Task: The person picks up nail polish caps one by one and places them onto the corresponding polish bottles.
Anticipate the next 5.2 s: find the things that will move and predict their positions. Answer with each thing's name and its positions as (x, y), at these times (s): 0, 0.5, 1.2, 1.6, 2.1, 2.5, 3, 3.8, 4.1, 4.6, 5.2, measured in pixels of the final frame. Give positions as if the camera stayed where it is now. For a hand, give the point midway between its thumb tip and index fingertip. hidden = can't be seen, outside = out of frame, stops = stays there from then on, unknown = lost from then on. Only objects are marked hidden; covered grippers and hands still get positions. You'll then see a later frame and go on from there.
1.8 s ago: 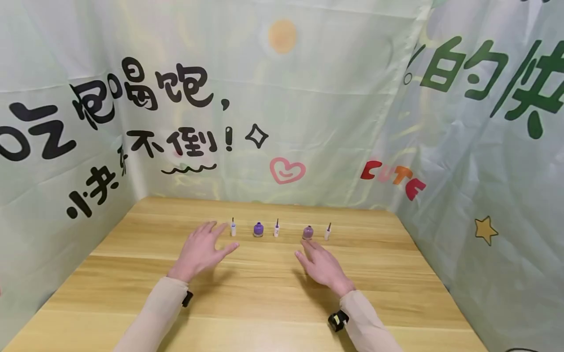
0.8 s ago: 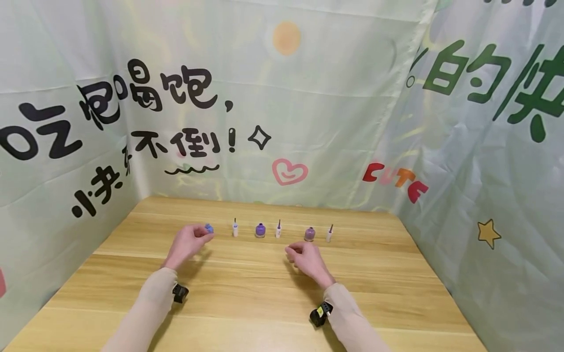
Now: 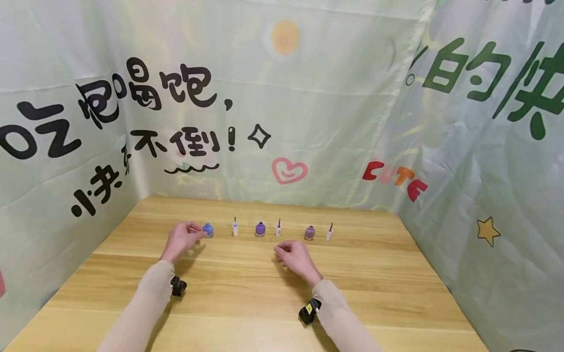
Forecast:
blue nail polish bottle: (208, 231) (208, 231) (208, 231) (209, 231) (208, 231) (208, 230) (209, 231) (209, 230) (209, 230) (213, 231) (224, 227)
white nail polish brush cap: (235, 229) (235, 229) (235, 229) (235, 229) (235, 229) (235, 230) (235, 229) (236, 229) (236, 229) (237, 233) (254, 236)
left hand: (207, 234) (207, 231) (209, 229) (211, 229) (212, 230) (213, 233) (214, 233) (216, 234) (216, 234) (221, 235) (231, 230)
right hand: (278, 250) (266, 248) (252, 243) (246, 239) (242, 236) (241, 232) (237, 227) (236, 229) (235, 232) (237, 235) (254, 239)

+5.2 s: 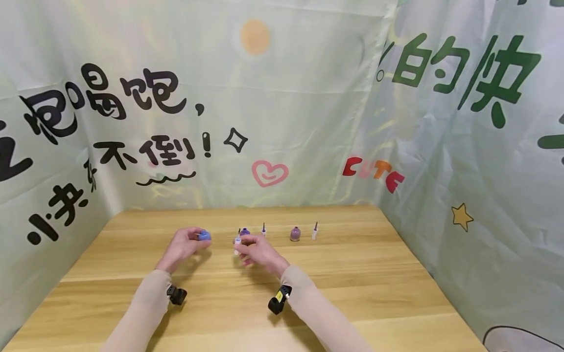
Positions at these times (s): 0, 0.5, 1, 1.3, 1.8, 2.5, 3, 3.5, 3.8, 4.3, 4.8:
blue nail polish bottle: (204, 237) (218, 238) (231, 240) (240, 238) (249, 239) (258, 244) (261, 246) (260, 248) (262, 248) stops
white nail polish brush cap: (237, 243) (252, 243) (268, 238) (274, 236) (283, 232) (283, 226) (280, 227) (279, 229) (277, 230) (272, 234) (271, 235)
left hand: (213, 239) (226, 241) (239, 243) (247, 242) (256, 243) (266, 248) (268, 251) stops
right hand: (237, 246) (254, 243) (268, 239) (276, 237) (284, 232) (285, 223) (281, 224) (279, 226) (278, 227) (272, 229) (274, 233)

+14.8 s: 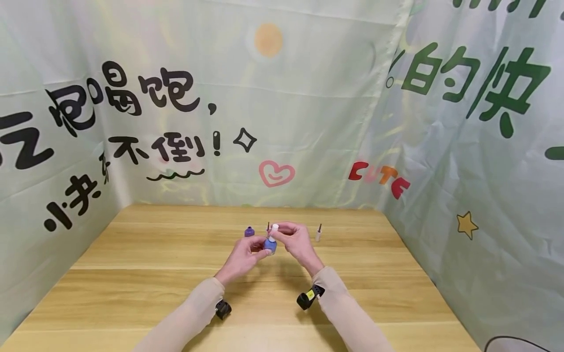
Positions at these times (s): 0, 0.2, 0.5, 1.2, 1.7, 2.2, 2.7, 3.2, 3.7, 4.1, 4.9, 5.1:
blue nail polish bottle: (271, 246) (271, 247) (271, 247) (271, 244) (271, 246) (270, 242) (269, 247) (268, 244) (267, 244) (265, 243) (258, 243) (257, 243)
white nail polish brush cap: (274, 232) (275, 232) (273, 232) (274, 229) (274, 231) (274, 227) (272, 232) (272, 230) (270, 230) (267, 231) (260, 230) (257, 230)
left hand: (277, 248) (278, 249) (277, 249) (278, 246) (277, 247) (276, 244) (276, 251) (276, 247) (275, 247) (272, 247) (266, 246) (263, 246)

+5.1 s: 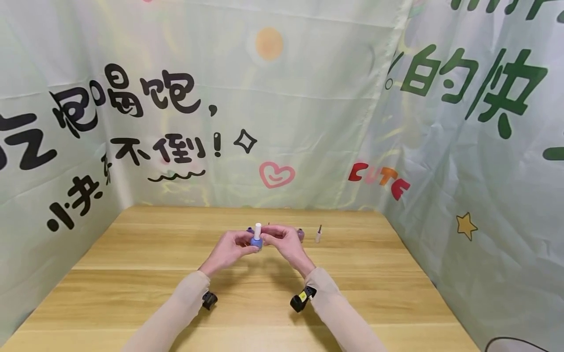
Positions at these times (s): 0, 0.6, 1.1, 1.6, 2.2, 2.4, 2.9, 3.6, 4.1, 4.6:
blue nail polish bottle: (256, 243) (242, 243) (226, 240) (216, 237) stops
white nail polish brush cap: (257, 231) (241, 231) (225, 230) (215, 226) stops
left hand: (263, 246) (249, 245) (232, 243) (221, 238) (219, 239) (220, 239) (217, 239) (205, 220) (217, 215) (242, 226)
right hand: (264, 233) (271, 237) (278, 241) (278, 245) stops

